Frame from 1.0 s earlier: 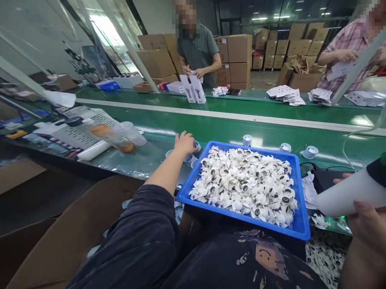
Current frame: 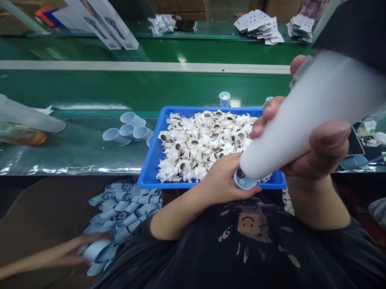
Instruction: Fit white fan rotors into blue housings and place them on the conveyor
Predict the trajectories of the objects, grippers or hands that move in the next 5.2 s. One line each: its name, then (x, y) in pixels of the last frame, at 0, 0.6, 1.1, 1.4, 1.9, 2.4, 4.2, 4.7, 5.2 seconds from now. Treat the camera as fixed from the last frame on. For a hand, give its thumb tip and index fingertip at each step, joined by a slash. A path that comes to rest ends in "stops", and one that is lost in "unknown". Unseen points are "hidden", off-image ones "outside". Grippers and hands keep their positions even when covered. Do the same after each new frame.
white dispenser bottle with green cap: (320, 108) (316, 110) (340, 108) (340, 108) (340, 108) (340, 108) (377, 120) (353, 132) (336, 140)
light blue fan housing: (244, 178) (240, 177) (186, 158) (190, 153) (199, 151) hidden (203, 99) stops
light blue fan housing: hidden hidden hidden hidden hidden hidden hidden (136, 116) (153, 133)
left hand: (262, 185)/(255, 170) (249, 191)/(249, 160) (203, 166)/(190, 144) (209, 162)/(189, 140) (214, 158)/(199, 138) unknown
right hand: (301, 117)/(290, 97) (338, 104)/(303, 70) (242, 167)/(235, 161) (246, 162)/(237, 165) (246, 161)/(240, 164) (239, 164)/(232, 158) (374, 141)/(382, 103) unknown

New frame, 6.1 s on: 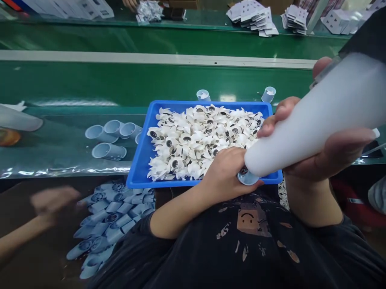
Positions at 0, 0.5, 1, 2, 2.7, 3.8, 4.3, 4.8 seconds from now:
white dispenser bottle with green cap: (323, 112) (315, 109) (332, 115) (332, 115) (332, 115) outside (355, 131) (331, 145)
light blue fan housing: (247, 175) (244, 178) (167, 145) (172, 149) (209, 173) (200, 92) (206, 93) (206, 93)
light blue fan housing: hidden hidden hidden hidden hidden hidden (1, 121) outside
white fan rotor: hidden hidden hidden (230, 152) (213, 173) hidden hidden hidden
left hand: (261, 180)/(253, 165) (253, 184)/(248, 157) (181, 156)/(156, 134) (187, 161)/(164, 134) (216, 176)/(212, 160) (206, 91)/(203, 82) (121, 128)/(116, 119) (12, 158)/outside

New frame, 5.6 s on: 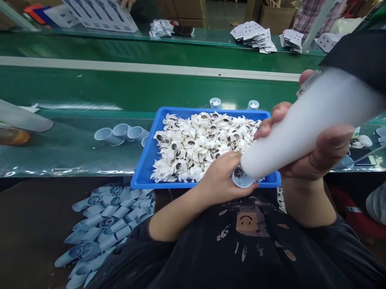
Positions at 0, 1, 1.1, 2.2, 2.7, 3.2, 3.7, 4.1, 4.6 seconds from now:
white dispenser bottle with green cap: (320, 116) (337, 111) (337, 111) (337, 111) (337, 111) (337, 111) (337, 111) (337, 111) (329, 118)
light blue fan housing: (243, 177) (171, 154) (173, 155) (210, 175) (215, 181) (196, 154) (224, 165) (197, 108) hidden
white fan rotor: hidden hidden hidden (226, 164) (221, 180) (199, 153) (228, 166) (198, 107) hidden
left hand: (256, 182)/(252, 166) (194, 157)/(180, 140) (197, 158)/(183, 141) (222, 190)/(217, 161) (227, 184)/(224, 165) (208, 168)/(205, 142) (232, 179)/(235, 148) (203, 117)/(200, 101) (209, 101)/(208, 88)

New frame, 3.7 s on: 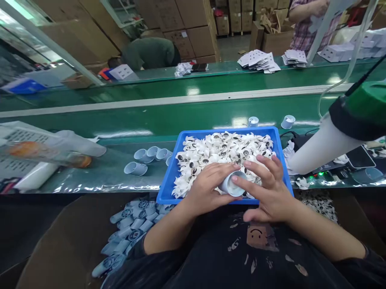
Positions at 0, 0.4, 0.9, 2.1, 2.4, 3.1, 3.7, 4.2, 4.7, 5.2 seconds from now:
white dispenser bottle with green cap: (338, 132) (338, 132) (333, 132) (345, 143) (344, 139) hidden hidden (316, 157) (298, 159) (290, 159)
light blue fan housing: (233, 183) (210, 130) hidden (223, 124) stops
light blue fan housing: hidden (112, 172) hidden hidden hidden (262, 202) (266, 201) (243, 188) (221, 179) (250, 199)
white fan rotor: (236, 184) (211, 129) hidden hidden hidden hidden hidden hidden hidden hidden
left hand: (242, 196)/(242, 166) (215, 137)/(212, 124) (220, 122)/(218, 111) unknown

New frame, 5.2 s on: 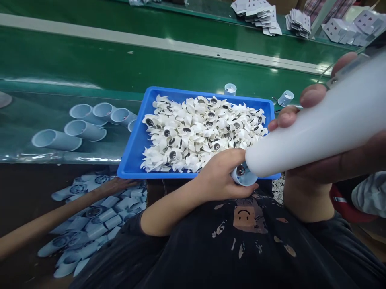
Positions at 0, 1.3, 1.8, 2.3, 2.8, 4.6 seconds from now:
white dispenser bottle with green cap: (326, 120) (324, 118) (324, 118) (324, 118) (324, 118) (353, 120)
light blue fan housing: (244, 173) (180, 135) (176, 135) (192, 160) (217, 170) (242, 87)
white fan rotor: hidden hidden (240, 143) (232, 151) (229, 168) hidden
left hand: (256, 181)/(257, 165) (202, 144)/(190, 126) (203, 143)/(187, 122) (211, 169)/(211, 143) (225, 169)/(232, 152) (93, 124)/(91, 119)

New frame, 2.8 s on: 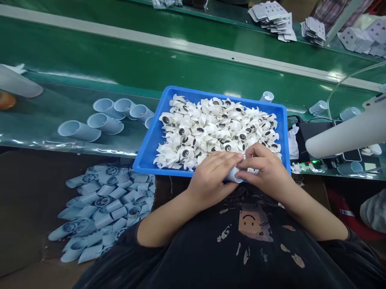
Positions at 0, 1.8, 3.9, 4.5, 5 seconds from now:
white dispenser bottle with green cap: (350, 132) (381, 134) (383, 129) stops
light blue fan housing: (236, 173) (269, 90) stops
light blue fan housing: hidden (108, 107) (204, 143) (207, 141) (237, 165)
white fan rotor: hidden hidden hidden (250, 136) (244, 163)
left hand: (237, 172)/(247, 156) (116, 119)/(114, 114) (227, 152)/(206, 125) (220, 151)/(209, 127) (251, 174)/(247, 152)
right hand: (234, 171)/(233, 168) outside (257, 153)/(249, 148) (255, 144)/(253, 146) (247, 167)/(242, 159)

